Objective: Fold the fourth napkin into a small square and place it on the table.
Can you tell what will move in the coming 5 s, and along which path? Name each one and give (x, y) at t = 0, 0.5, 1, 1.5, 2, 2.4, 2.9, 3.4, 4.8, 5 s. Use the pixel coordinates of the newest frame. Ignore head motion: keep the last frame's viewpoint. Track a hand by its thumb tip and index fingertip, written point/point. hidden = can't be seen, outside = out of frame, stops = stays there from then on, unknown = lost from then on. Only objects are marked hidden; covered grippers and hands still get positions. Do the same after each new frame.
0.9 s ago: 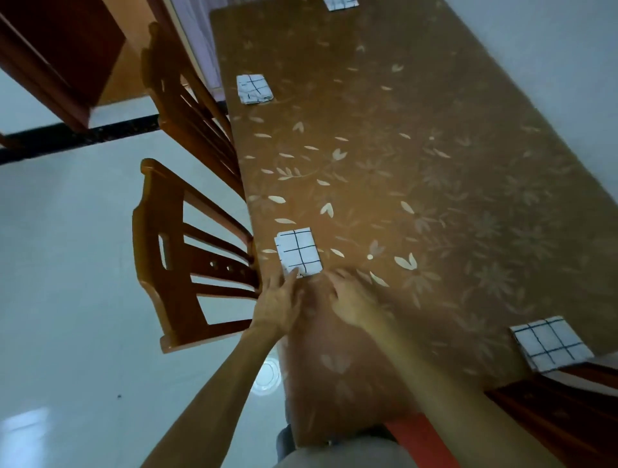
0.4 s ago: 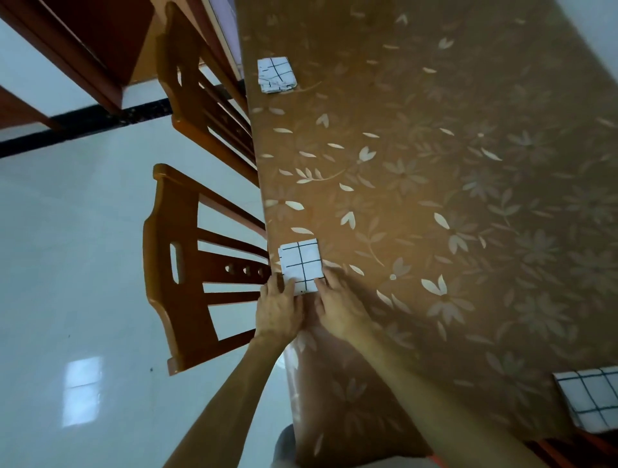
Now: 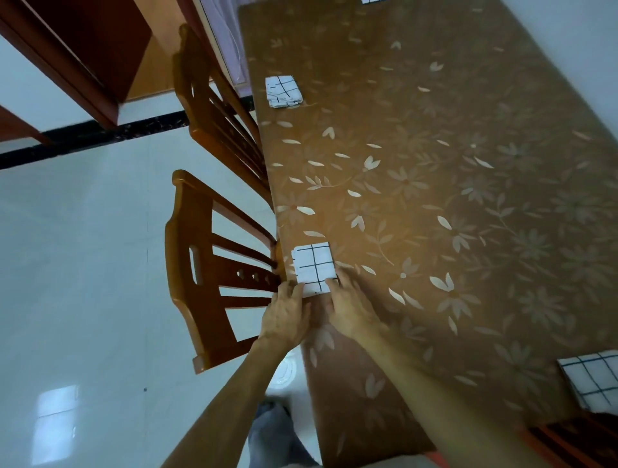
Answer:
left hand: (308, 302)/(302, 283) (209, 287)/(210, 289) (120, 244)/(132, 240) (130, 146)/(139, 148) (190, 82)/(199, 86) (213, 56)/(222, 60) (269, 68)/(281, 69) (264, 82)/(276, 84) (268, 90)/(279, 88) (265, 91)/(280, 89)

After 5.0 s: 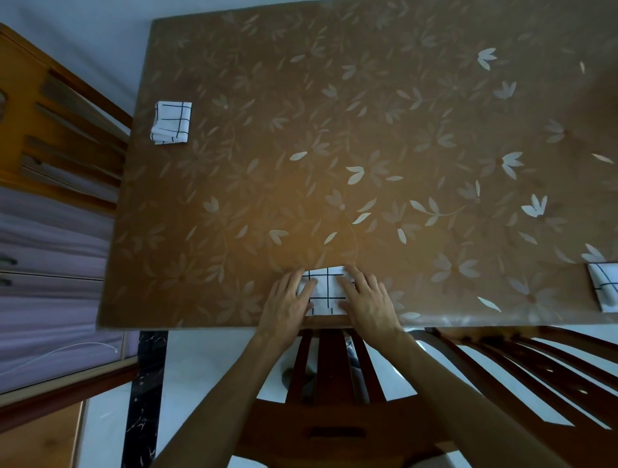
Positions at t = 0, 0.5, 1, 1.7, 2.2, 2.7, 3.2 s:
folded white checked napkin: (171, 123) (171, 123) (171, 123) (171, 123) (171, 123) (159, 123) (143, 116)
left hand: (306, 309)/(311, 285) (279, 299)/(281, 275) (142, 318)/(146, 296) (62, 275)/(71, 267) (127, 148)/(132, 139) (146, 132)/(146, 126) (128, 126)/(128, 113)
right hand: (347, 316)/(344, 286) (328, 303)/(317, 286) (197, 312)/(200, 302) (129, 262)/(129, 247) (158, 149)/(161, 135) (164, 144)/(170, 136) (152, 138)/(157, 130)

